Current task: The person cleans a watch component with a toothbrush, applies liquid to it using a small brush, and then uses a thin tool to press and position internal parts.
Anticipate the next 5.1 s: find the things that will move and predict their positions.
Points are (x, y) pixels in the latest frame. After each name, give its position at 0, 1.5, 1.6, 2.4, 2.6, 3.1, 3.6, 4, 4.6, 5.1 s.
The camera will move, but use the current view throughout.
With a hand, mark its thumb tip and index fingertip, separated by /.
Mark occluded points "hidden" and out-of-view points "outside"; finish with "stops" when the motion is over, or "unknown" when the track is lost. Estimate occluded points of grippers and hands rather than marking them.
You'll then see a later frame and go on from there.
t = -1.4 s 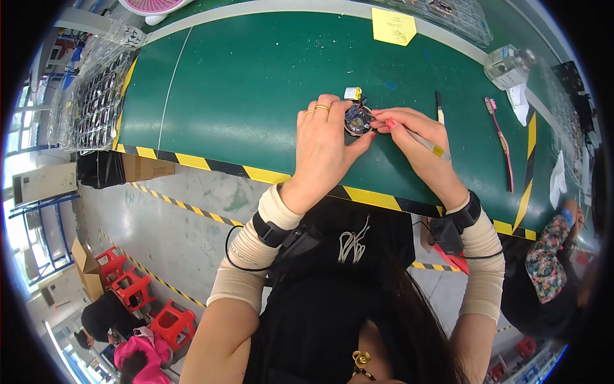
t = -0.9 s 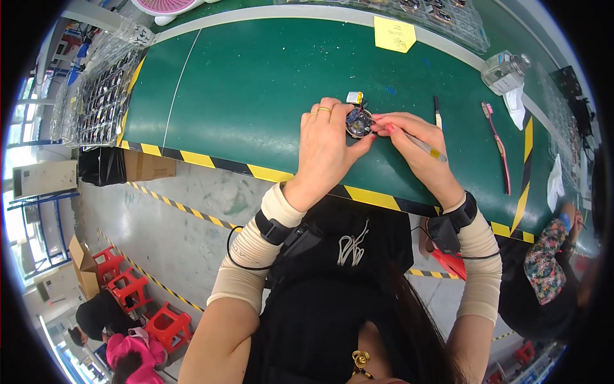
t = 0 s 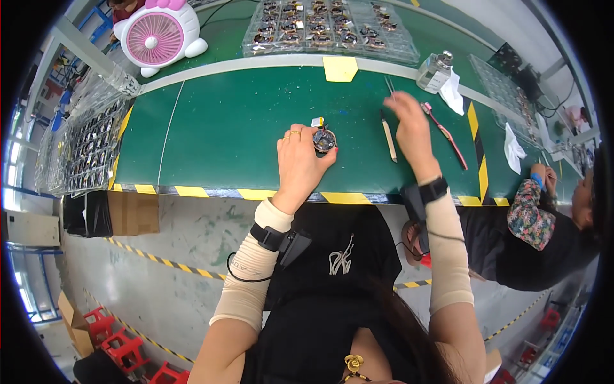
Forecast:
round watch component with attached battery: (324, 140) (330, 155) stops
thin beige tool with black end: (389, 136) (358, 141) (357, 143) stops
left hand: (329, 150)/(315, 131) (338, 169)/(317, 146) (337, 169)/(317, 146) (335, 164)/(315, 149) stops
right hand: (400, 115)/(390, 101) (336, 150)/(342, 149) stops

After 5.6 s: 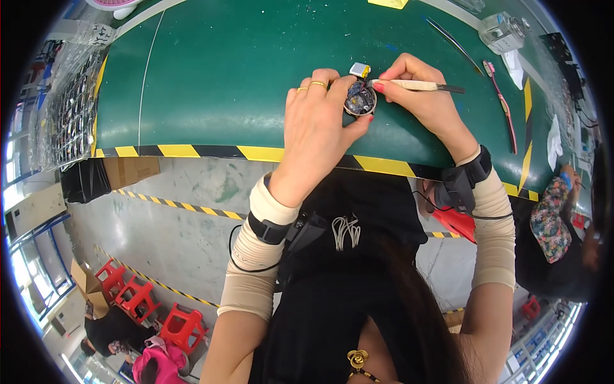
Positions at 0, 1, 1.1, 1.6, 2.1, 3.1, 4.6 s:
thin beige tool with black end: (417, 85) (412, 105) (413, 103) (417, 103) (417, 103) (418, 105) (407, 93)

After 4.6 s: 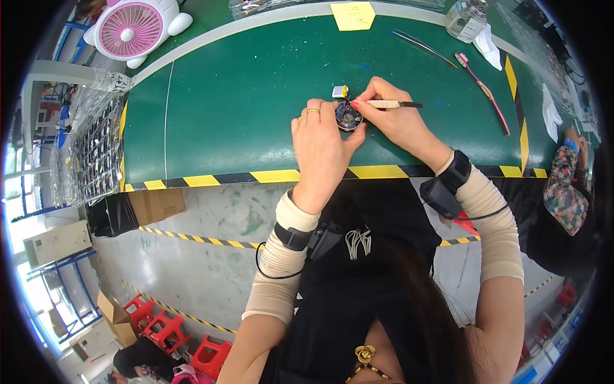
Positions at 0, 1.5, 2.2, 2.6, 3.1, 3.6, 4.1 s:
thin beige tool with black end: (388, 104) (391, 103) (392, 105) (394, 106) (395, 107) (396, 108) (397, 115)
right hand: (353, 105)/(365, 106) (358, 115)/(367, 114) (360, 116)/(367, 114) (362, 118)/(368, 114) (364, 120)/(369, 115) (361, 111)/(368, 109) (360, 111)/(370, 110)

